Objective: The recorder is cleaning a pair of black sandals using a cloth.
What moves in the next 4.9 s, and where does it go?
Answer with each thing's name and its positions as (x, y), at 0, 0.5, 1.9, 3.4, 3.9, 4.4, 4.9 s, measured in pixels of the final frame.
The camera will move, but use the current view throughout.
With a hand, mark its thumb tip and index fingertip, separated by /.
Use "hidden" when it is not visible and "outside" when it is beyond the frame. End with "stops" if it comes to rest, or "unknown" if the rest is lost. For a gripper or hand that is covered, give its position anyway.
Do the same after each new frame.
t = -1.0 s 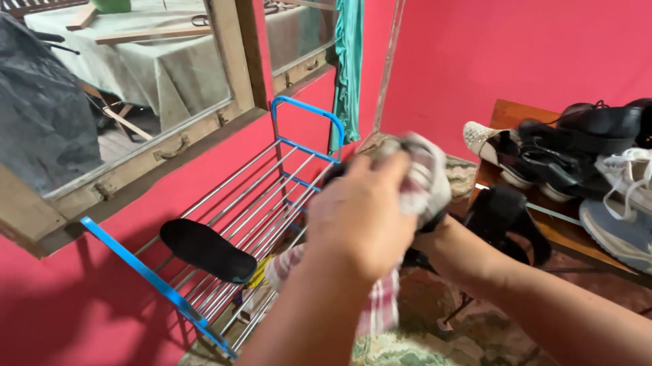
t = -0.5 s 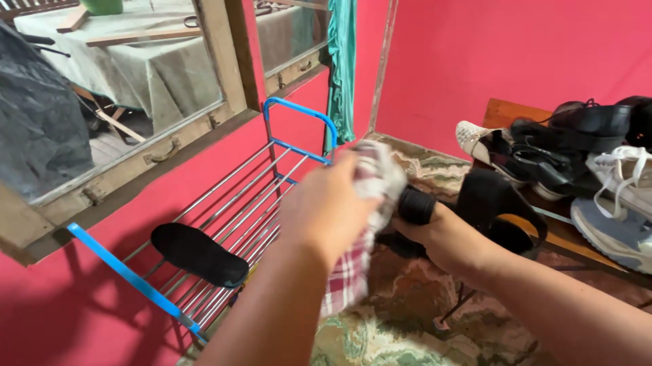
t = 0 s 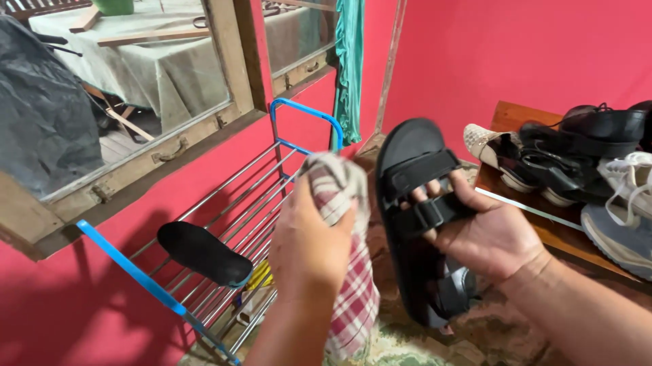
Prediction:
black strap sandal: (423, 219) (384, 224) (377, 199) (426, 212) (407, 212) (436, 206) (418, 207)
red and white plaid cloth: (344, 239) (319, 218) (317, 208) (336, 215) (299, 174) (385, 221) (323, 240)
left hand: (356, 212)/(309, 175) (330, 207)/(270, 185) (325, 195)/(265, 165) (326, 196)/(316, 158) (321, 203)/(304, 167) (361, 234)/(348, 179) (337, 239)/(313, 186)
right hand: (456, 182)/(448, 177) (423, 150)/(400, 160) (419, 139)/(401, 151) (348, 251)/(342, 227) (363, 266)/(359, 248) (372, 272)/(368, 260) (369, 237)/(362, 226)

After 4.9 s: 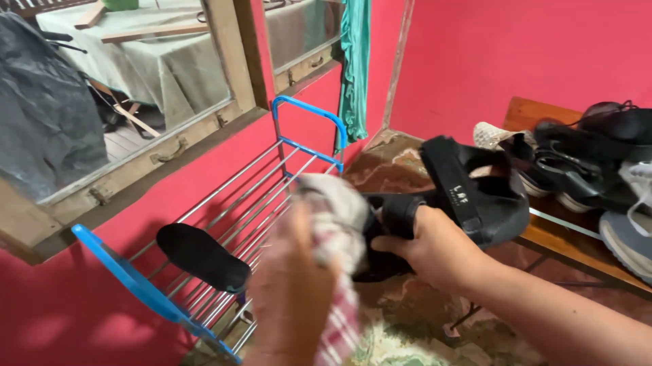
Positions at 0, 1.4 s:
red and white plaid cloth: (331, 249) (395, 232)
left hand: (345, 248)/(321, 191) (386, 239)/(340, 183)
right hand: (379, 244)/(373, 231) (426, 178)/(413, 174)

